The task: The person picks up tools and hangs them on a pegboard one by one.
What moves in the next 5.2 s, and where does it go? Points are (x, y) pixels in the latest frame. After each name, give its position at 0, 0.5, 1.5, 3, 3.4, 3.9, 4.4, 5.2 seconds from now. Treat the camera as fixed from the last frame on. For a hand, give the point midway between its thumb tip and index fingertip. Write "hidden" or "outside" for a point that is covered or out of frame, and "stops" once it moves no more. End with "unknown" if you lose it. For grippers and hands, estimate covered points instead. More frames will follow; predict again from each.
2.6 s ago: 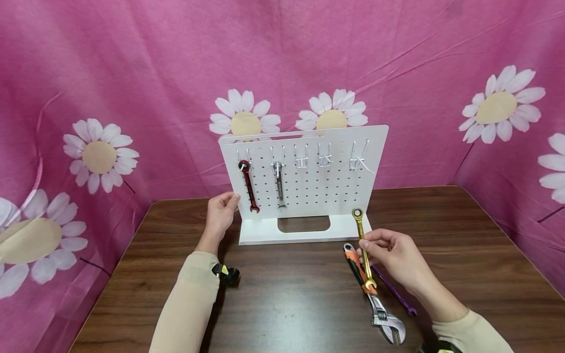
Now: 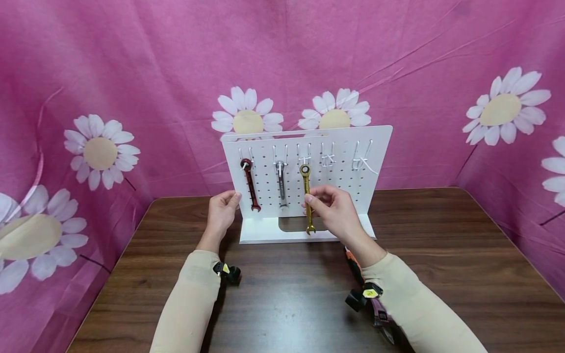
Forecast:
gold combination wrench: (308, 198) (309, 195) (305, 182) stops
right hand: (312, 199) (313, 194) (311, 188) (355, 224) (366, 237) (377, 249) (380, 261) (393, 277)

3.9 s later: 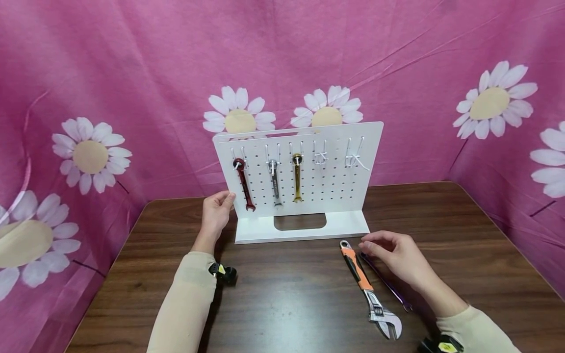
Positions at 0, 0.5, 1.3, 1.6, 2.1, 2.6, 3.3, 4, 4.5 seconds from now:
purple combination wrench: (385, 281) (385, 281) (385, 281) (385, 281) (383, 281) (384, 280) (380, 269) (365, 252) (356, 229)
right hand: (371, 245) (374, 257) (388, 272) (392, 278) (390, 282) (393, 284) (385, 272) (370, 254) (360, 231)

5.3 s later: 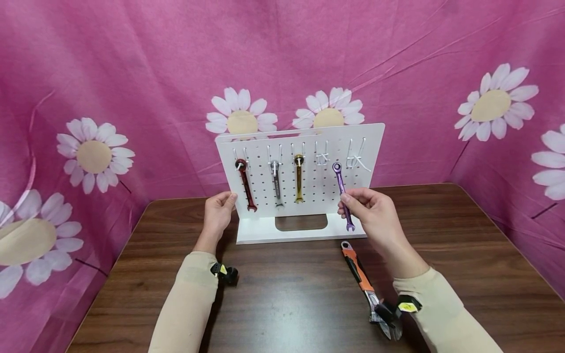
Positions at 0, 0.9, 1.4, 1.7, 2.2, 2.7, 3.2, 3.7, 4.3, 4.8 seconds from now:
purple combination wrench: (344, 197) (333, 189) (325, 180) (323, 178) stops
right hand: (347, 198) (337, 190) (329, 182) (328, 186) (338, 196) (351, 210) (363, 228) (370, 248) (371, 273) (370, 278)

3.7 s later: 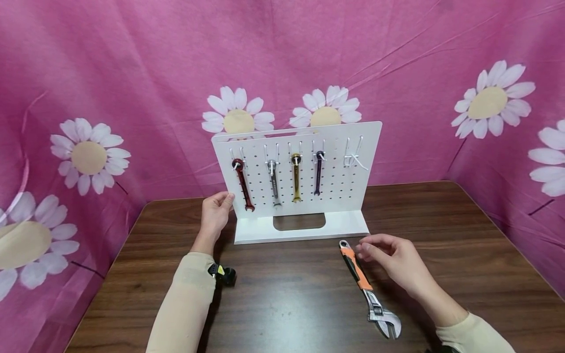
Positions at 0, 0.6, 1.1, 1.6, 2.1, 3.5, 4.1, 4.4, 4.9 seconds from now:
orange-handled adjustable wrench: (366, 289) (366, 289) (366, 289) (366, 289) (370, 285) (375, 250) (372, 223) (369, 217) (360, 207)
right hand: (368, 246) (369, 272) (369, 277) (365, 278) (370, 274) (379, 232) (378, 211) (375, 204) (364, 195)

